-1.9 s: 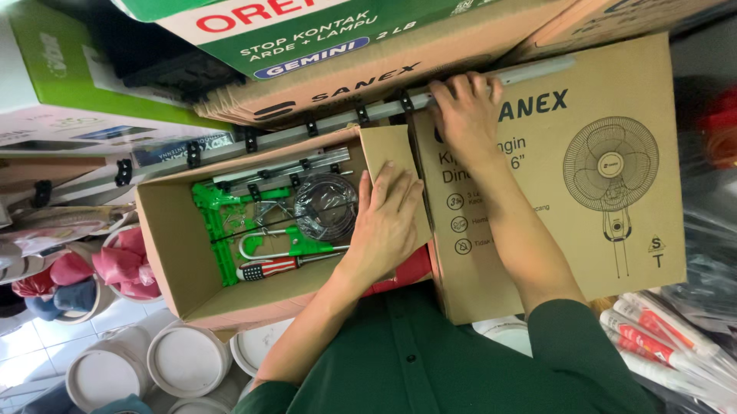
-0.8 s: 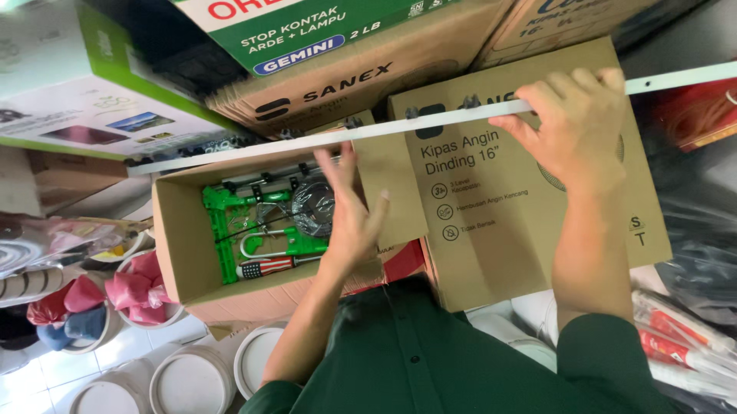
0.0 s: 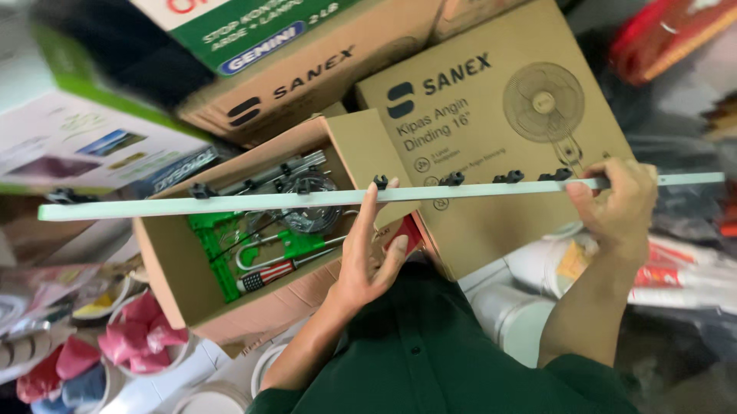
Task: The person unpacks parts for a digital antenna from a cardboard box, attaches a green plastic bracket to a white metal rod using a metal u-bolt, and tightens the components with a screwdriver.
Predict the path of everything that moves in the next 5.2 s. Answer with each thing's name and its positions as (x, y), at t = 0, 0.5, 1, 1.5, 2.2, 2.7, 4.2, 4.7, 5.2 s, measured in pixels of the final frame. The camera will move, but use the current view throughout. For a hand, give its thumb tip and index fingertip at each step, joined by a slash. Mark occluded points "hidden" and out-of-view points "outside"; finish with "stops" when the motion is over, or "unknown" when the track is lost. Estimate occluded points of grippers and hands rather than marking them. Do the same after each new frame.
white metal rod with black clips: (438, 192) (487, 204) (540, 185) (529, 181) (539, 172) (548, 179) (538, 186) (545, 179) (546, 169)
left hand: (400, 240)/(371, 184) (487, 266)/(485, 200) (536, 229)/(524, 178) (503, 213)/(494, 176) (488, 187)/(501, 154) (484, 192)/(493, 155) (479, 185)/(481, 151) (490, 198)/(485, 150) (498, 206)/(493, 154)
right hand: (567, 188)/(593, 184) (624, 232)/(634, 243) (633, 207)/(645, 216) (619, 204)/(635, 213) (540, 191)/(544, 172) (552, 190)/(549, 178) (520, 207)/(542, 170) (517, 209)/(545, 169) (507, 212)/(531, 170)

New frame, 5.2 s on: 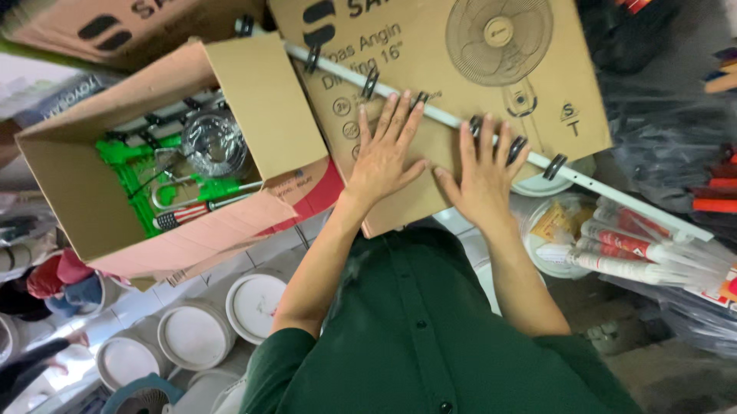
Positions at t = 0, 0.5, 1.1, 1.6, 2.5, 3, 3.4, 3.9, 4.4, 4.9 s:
screwdriver with American flag handle: (195, 212) (195, 212) (195, 212) (242, 197) (245, 210) (244, 212) (226, 214) (200, 206) (253, 180) (268, 181)
left hand: (426, 164)/(417, 103) (274, 207)/(254, 160) (204, 218)/(208, 196) (230, 212)/(232, 210) (231, 215)/(234, 205) (226, 217)/(234, 205) (215, 229)/(211, 215) (185, 221)/(193, 211) (145, 144)/(141, 120) (205, 165)/(197, 150)
right hand: (437, 171)/(467, 124) (390, 163)/(423, 116) (262, 172)/(236, 161) (237, 197)/(226, 185) (215, 217)/(232, 193) (214, 219)/(229, 192) (213, 219)/(227, 192) (216, 215)/(220, 194) (259, 178)/(261, 164) (265, 168)/(270, 162)

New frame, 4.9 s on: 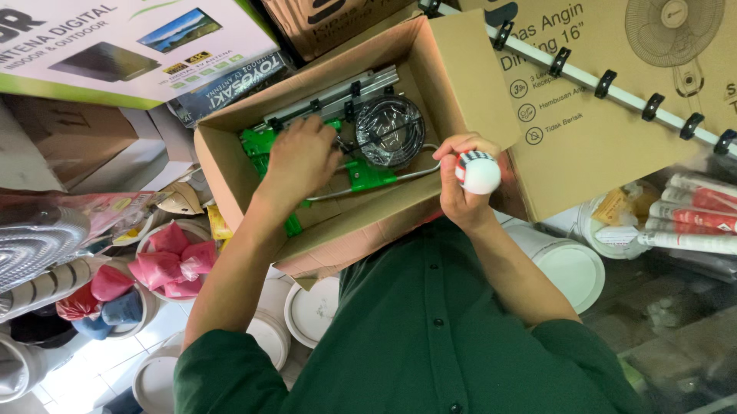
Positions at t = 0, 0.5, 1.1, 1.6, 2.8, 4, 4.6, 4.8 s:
green antenna piece with metal loop: (368, 175) (373, 179) (379, 185) (361, 186) (371, 139) (354, 94) (344, 98) (355, 115)
left hand: (336, 158)/(329, 143) (354, 185)/(352, 162) (351, 188)/(350, 169) (329, 199)/(334, 176) (324, 156)/(340, 156) (308, 121)/(320, 104) (312, 137)/(324, 98) (332, 174)/(333, 101)

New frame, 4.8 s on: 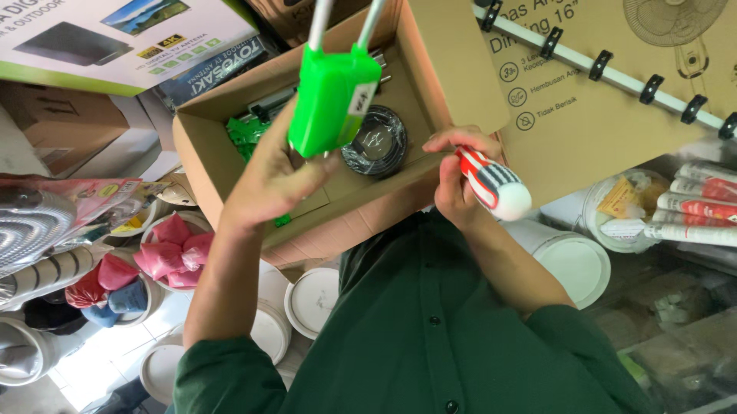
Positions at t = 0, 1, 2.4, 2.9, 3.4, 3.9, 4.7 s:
white metal rod with black clips: (644, 87) (644, 87) (644, 87) (644, 87) (647, 95) (691, 92) (711, 73)
screwdriver with American flag handle: (478, 169) (587, 176) hidden (569, 150) (572, 157) (575, 163) (590, 168)
green antenna piece with metal loop: (334, 99) (541, 131) (513, 120) (552, 121) (560, 123) (563, 137) (575, 146)
left hand: (329, 164)/(330, 90) (531, 157)/(531, 142) (519, 150)/(509, 127) (547, 142)/(542, 122) (557, 146)/(549, 134) (553, 160)/(549, 138) (558, 162)/(561, 137)
right hand: (444, 160)/(455, 137) (565, 159)/(576, 141) (572, 145)/(559, 113) (619, 126)/(629, 110) (640, 121)/(656, 106) (696, 128)/(718, 114) (735, 147)/outside

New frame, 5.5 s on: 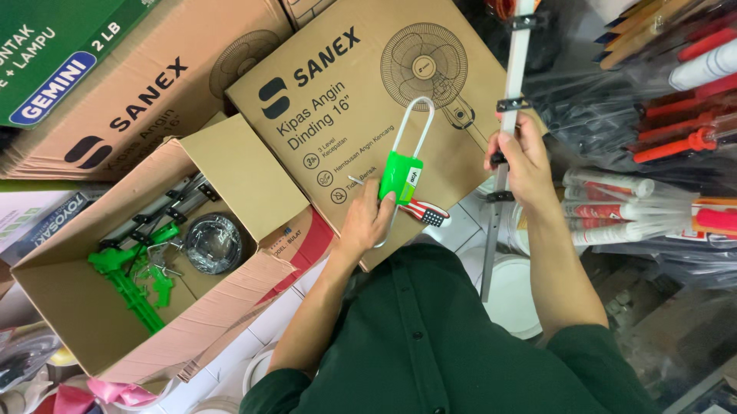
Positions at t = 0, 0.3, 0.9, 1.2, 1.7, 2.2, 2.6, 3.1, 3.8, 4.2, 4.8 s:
white metal rod with black clips: (510, 115) (510, 106) (505, 107) (488, 83) (485, 78) (466, 81) (445, 78) (421, 92) stops
screwdriver with American flag handle: (412, 207) (409, 215) (405, 228) (403, 233) (402, 249) (398, 251) (380, 240) (391, 214) (441, 171) (428, 157) (406, 150)
green antenna piece with metal loop: (401, 177) (400, 180) (392, 183) (377, 183) (375, 185) (375, 180) (354, 164) (370, 152) (356, 154) (358, 161) (350, 157)
left hand: (390, 197)/(384, 189) (392, 195)/(382, 190) (381, 201)/(379, 184) (366, 202)/(374, 192) (362, 202)/(377, 192) (359, 194)/(375, 191) (337, 182)/(357, 182) (358, 167)/(370, 172) (348, 167)/(351, 170) (340, 174)/(365, 172) (336, 173)/(367, 168)
right hand: (504, 134)/(500, 118) (508, 123)/(499, 111) (499, 139)/(495, 113) (496, 152)/(505, 119) (486, 124)/(487, 106) (468, 109)/(471, 85) (430, 103)/(443, 84) (427, 179)/(425, 151) (437, 177)/(443, 152) (423, 181)/(437, 150) (424, 183)/(436, 155)

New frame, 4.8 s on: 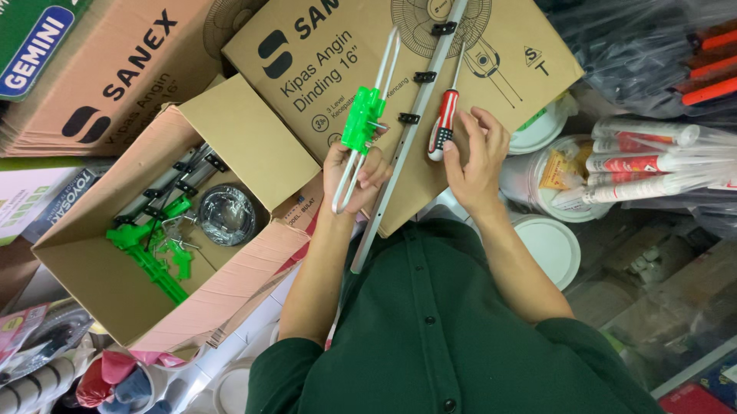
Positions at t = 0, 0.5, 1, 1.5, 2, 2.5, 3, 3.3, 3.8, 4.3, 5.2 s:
white metal rod with black clips: (444, 34) (444, 34) (441, 36) (440, 36) (436, 31) (444, 29) (441, 25) (434, 24) (434, 22) (434, 23) (426, 25)
green antenna piece with metal loop: (364, 118) (365, 117) (424, 128) (455, 130) (470, 130) (446, 135) (421, 126) (412, 123) (405, 121) (405, 121) (409, 107)
left hand: (348, 137)/(383, 130) (347, 135)/(371, 142) (392, 151)/(397, 133) (398, 166)/(384, 151) (387, 165)/(383, 145) (384, 168)/(389, 141) (383, 163)/(392, 143) (382, 166)/(392, 141) (384, 167)/(390, 140) (386, 166)/(394, 142) (379, 154)/(402, 123)
right hand: (446, 146)/(461, 113) (427, 149)/(427, 126) (429, 146)/(431, 112) (472, 142)/(448, 115) (502, 132)/(443, 120) (468, 139)/(434, 113) (436, 136)/(427, 98) (428, 136)/(422, 97) (419, 133)/(413, 95) (419, 136)/(414, 97) (422, 123)/(416, 80)

